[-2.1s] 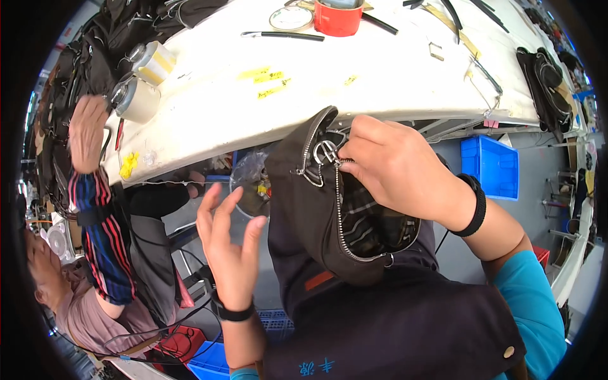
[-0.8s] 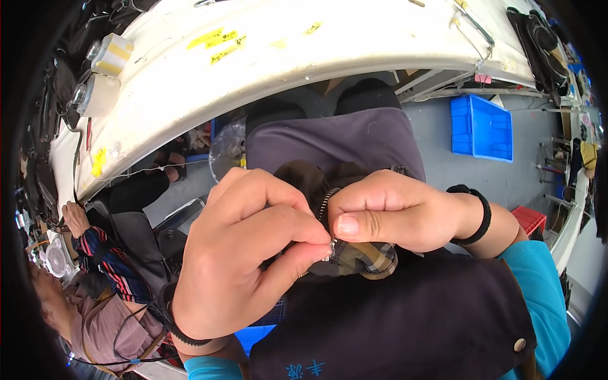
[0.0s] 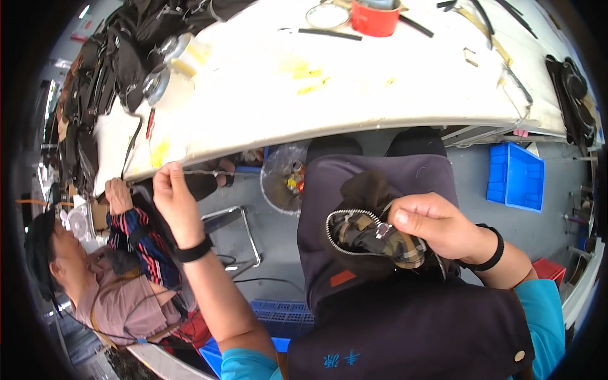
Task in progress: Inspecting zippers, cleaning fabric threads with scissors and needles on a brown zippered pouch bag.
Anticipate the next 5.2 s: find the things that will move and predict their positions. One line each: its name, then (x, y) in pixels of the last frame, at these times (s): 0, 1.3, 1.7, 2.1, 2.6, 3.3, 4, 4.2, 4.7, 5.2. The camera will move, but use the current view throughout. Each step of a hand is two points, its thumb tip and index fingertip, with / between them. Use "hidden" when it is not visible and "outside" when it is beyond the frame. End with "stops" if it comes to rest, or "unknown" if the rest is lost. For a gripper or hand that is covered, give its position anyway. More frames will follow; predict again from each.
brown zippered pouch bag: (372, 230) (417, 219) (405, 198) (388, 180) (386, 164) (400, 179) (382, 187) (381, 186) (383, 185) (385, 183)
left hand: (178, 164)/(181, 167) outside (385, 244)/(389, 241) (437, 295)/(438, 285) (367, 213)/(407, 190) (250, 215)/(298, 167) (375, 226)/(370, 177) (387, 233)/(381, 193) (390, 230)/(380, 191) (414, 226)/(405, 196)
right hand: (396, 212)/(390, 236) (438, 200)/(432, 232) (422, 238)/(431, 231) (433, 236)/(441, 222) (413, 233)/(415, 227) (477, 200)/(493, 202) (438, 264)/(459, 221) (411, 238)/(439, 187) (410, 220)/(416, 216) (450, 211)/(453, 206)

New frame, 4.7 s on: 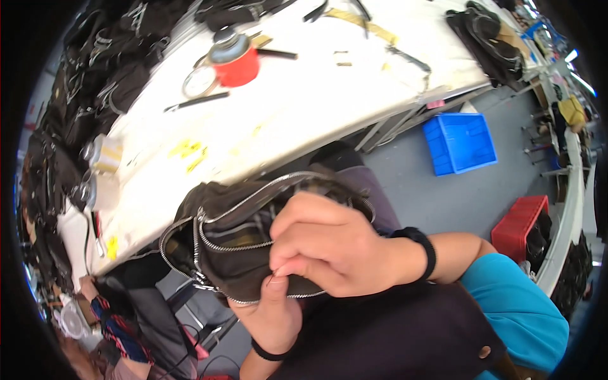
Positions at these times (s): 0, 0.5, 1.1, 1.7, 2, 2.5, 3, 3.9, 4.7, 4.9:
brown zippered pouch bag: (257, 237) (261, 234) (274, 237) (272, 240) (272, 236) (261, 247) (263, 248) hidden (281, 250) (278, 249)
metal thread snips: (409, 59) (409, 59) (408, 52) (423, 67) (356, 252) (332, 256) (332, 259) (327, 258) (429, 51) (418, 54)
left hand: (275, 276)/(259, 242) (302, 264)/(284, 239) (291, 272)/(274, 238) (285, 276)/(275, 237) (290, 275)/(274, 236) (303, 282)/(275, 258) (305, 282)/(279, 255) unknown
right hand: (281, 265)/(284, 260) (323, 244)/(324, 239) (410, 45)/(410, 43) (426, 77)/(415, 74) (361, 262)/(355, 241) (335, 271)/(344, 239) (338, 273)/(346, 242) (334, 271)/(343, 243) (424, 54)/(431, 48) (419, 53)/(426, 39)

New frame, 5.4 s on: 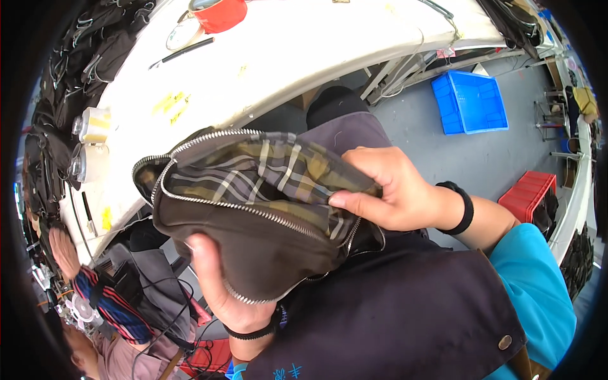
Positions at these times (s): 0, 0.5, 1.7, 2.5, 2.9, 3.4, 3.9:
brown zippered pouch bag: (261, 214) (308, 235) (301, 201) (320, 237) (308, 223) (291, 213) (300, 238)
left hand: (197, 256)/(212, 196) (342, 281)/(318, 223) (346, 281)/(340, 211) (323, 278)/(352, 233) (332, 261)/(348, 234) (345, 261)/(356, 234) (291, 278)/(313, 235)
right hand: (338, 209)/(330, 173) (289, 172)/(280, 168) (367, 251)/(350, 206) (302, 207)/(307, 211) (337, 229)/(327, 194) (362, 274)/(335, 241) (354, 263)/(346, 226)

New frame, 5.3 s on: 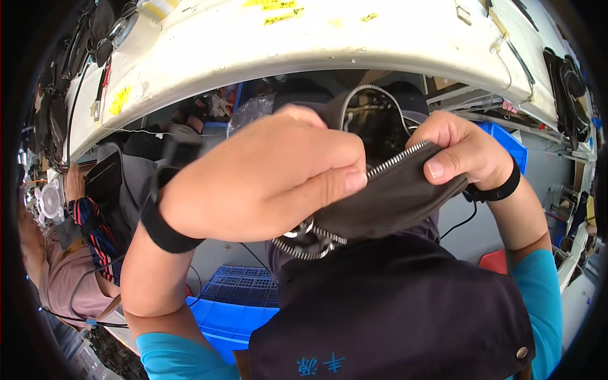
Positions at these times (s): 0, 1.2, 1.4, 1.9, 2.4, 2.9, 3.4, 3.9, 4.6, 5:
brown zippered pouch bag: (375, 185) (384, 197) (386, 196) (383, 183) (394, 185) (408, 198) (409, 176) (394, 167) (398, 156) (391, 152)
left hand: (350, 192)/(333, 185) (349, 252)/(377, 199) (357, 247)/(380, 199) (335, 285)/(339, 276) (328, 250)/(324, 237) (349, 287)/(355, 300) (355, 273)/(375, 298) (381, 264)/(408, 253) (400, 253)/(409, 227) (384, 228)/(407, 207)
right hand: (427, 172)/(404, 177) (402, 151)/(387, 165) (399, 158)/(394, 170) (431, 283)/(437, 274) (496, 177)/(482, 179) (510, 184)/(492, 184) (418, 268)/(427, 260) (422, 203)/(424, 212) (420, 231)/(434, 190) (411, 233)/(432, 199)

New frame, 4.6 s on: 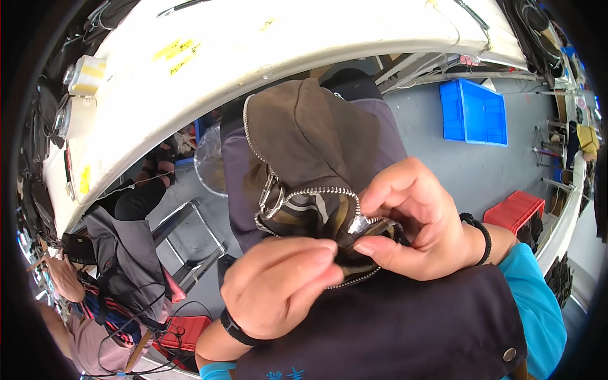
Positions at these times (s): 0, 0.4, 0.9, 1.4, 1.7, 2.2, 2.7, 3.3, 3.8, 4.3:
brown zippered pouch bag: (313, 176) (306, 172) (304, 171) (301, 170) (291, 171) (288, 165) (289, 167) (289, 162) (307, 177) (313, 182)
left hand: (344, 274)/(335, 253) (320, 253)/(329, 233) (315, 237)/(323, 240) (309, 235)/(284, 213) (290, 237)/(259, 214) (158, 202)/(151, 197) (98, 180)/(92, 181) (288, 288)/(246, 239) (263, 211)/(292, 176) (246, 275)/(280, 201)
right hand: (361, 247)/(361, 204) (353, 250)/(366, 212) (347, 250)/(356, 225) (344, 251)/(354, 228) (339, 247)/(351, 226) (342, 227)/(356, 203) (348, 217)/(357, 191) (338, 219)/(346, 193) (355, 229)/(353, 165) (343, 269)/(363, 196)

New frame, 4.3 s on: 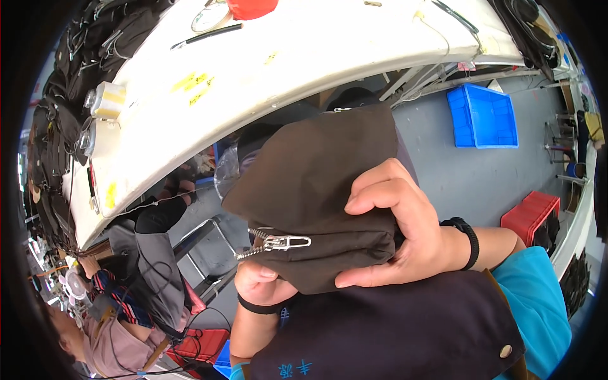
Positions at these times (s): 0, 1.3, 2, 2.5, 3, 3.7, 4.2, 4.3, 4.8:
brown zippered pouch bag: (313, 198) (340, 156) (326, 217) (328, 255) (328, 252) (303, 221) (306, 206) (309, 204) (291, 194)
right hand: (342, 271)/(350, 207) (321, 271)/(314, 254) (356, 195)/(346, 150) (357, 222)/(366, 197) (360, 212)/(373, 198) (330, 167)/(344, 174) (333, 183)/(327, 176) (334, 190)/(323, 174) (366, 193)/(362, 154)

